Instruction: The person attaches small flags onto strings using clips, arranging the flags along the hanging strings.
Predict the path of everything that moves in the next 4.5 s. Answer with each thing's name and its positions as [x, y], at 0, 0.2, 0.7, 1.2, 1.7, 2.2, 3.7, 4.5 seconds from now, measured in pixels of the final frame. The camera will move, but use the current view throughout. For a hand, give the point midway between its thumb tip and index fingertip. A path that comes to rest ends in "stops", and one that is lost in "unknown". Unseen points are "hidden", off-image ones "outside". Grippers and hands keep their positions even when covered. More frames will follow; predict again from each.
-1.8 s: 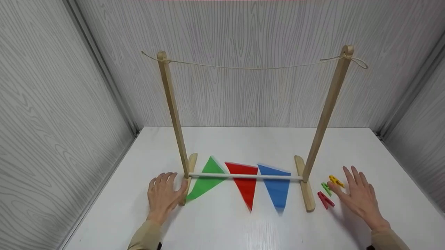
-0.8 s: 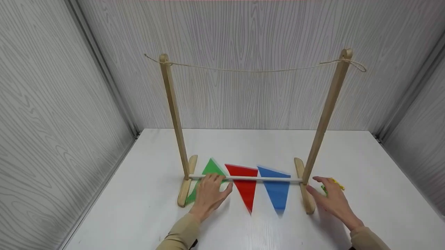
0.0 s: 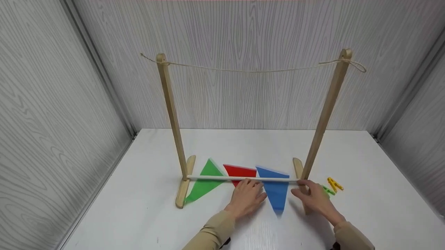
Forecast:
blue triangular flag: [275, 186] [275, 186] [275, 187] [278, 190] [277, 202] [278, 203] [282, 207] [282, 201]
left hand: [261, 185] [265, 189] [270, 196] [271, 198] [271, 199] [269, 202] [267, 197] [261, 175]

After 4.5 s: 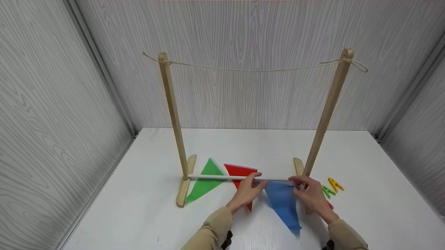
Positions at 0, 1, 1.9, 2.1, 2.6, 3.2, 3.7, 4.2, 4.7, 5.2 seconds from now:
blue triangular flag: [283, 201] [282, 201] [281, 193] [279, 190] [276, 188] [276, 188] [277, 188] [277, 188] [277, 187] [277, 179]
yellow clothespin: [335, 184] [335, 184] [335, 184] [335, 184] [335, 184] [335, 184] [334, 184] [334, 184] [333, 180] [330, 170]
left hand: [262, 175] [260, 176] [257, 172] [256, 171] [255, 169] [255, 170] [254, 171] [255, 171] [255, 169] [254, 163]
right hand: [287, 180] [287, 177] [309, 168] [324, 168] [337, 177] [335, 182] [332, 184] [332, 184] [332, 181] [331, 169]

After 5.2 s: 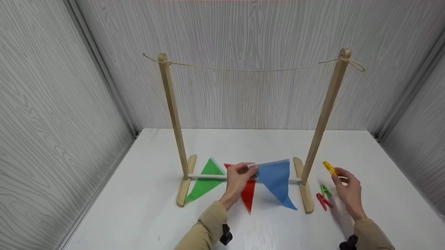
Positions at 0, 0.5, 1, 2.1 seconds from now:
blue triangular flag: [277, 178] [278, 172] [281, 163] [287, 136]
yellow clothespin: [330, 169] [335, 153] [341, 138] [347, 98]
left hand: [253, 162] [255, 156] [256, 145] [262, 115]
right hand: [331, 169] [337, 152] [345, 138] [355, 92]

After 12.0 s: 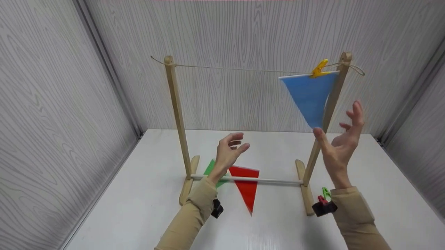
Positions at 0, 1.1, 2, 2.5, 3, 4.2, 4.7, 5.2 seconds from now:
red triangular flag: [246, 186] [246, 186] [253, 188] [257, 193] [261, 200] [262, 205] [264, 205] [265, 201]
left hand: [244, 136] [242, 183] [249, 194] [248, 193] [248, 193] [241, 187] stops
right hand: [329, 113] [268, 178] [266, 182] [265, 183] [265, 186] [266, 186] [266, 186] [268, 180]

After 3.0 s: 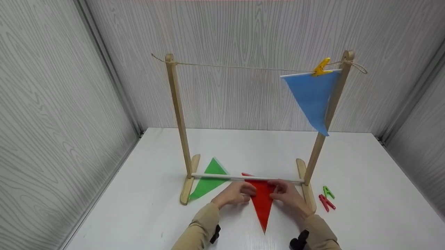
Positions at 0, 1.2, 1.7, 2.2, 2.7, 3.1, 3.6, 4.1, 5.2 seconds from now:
left hand: [249, 192] [242, 186] [241, 187] [241, 184] [244, 180] [244, 178] [239, 172] [241, 174] [242, 176]
right hand: [266, 184] [267, 185] [267, 185] [269, 179] [269, 182] [267, 180] [276, 177] [308, 175] [325, 190]

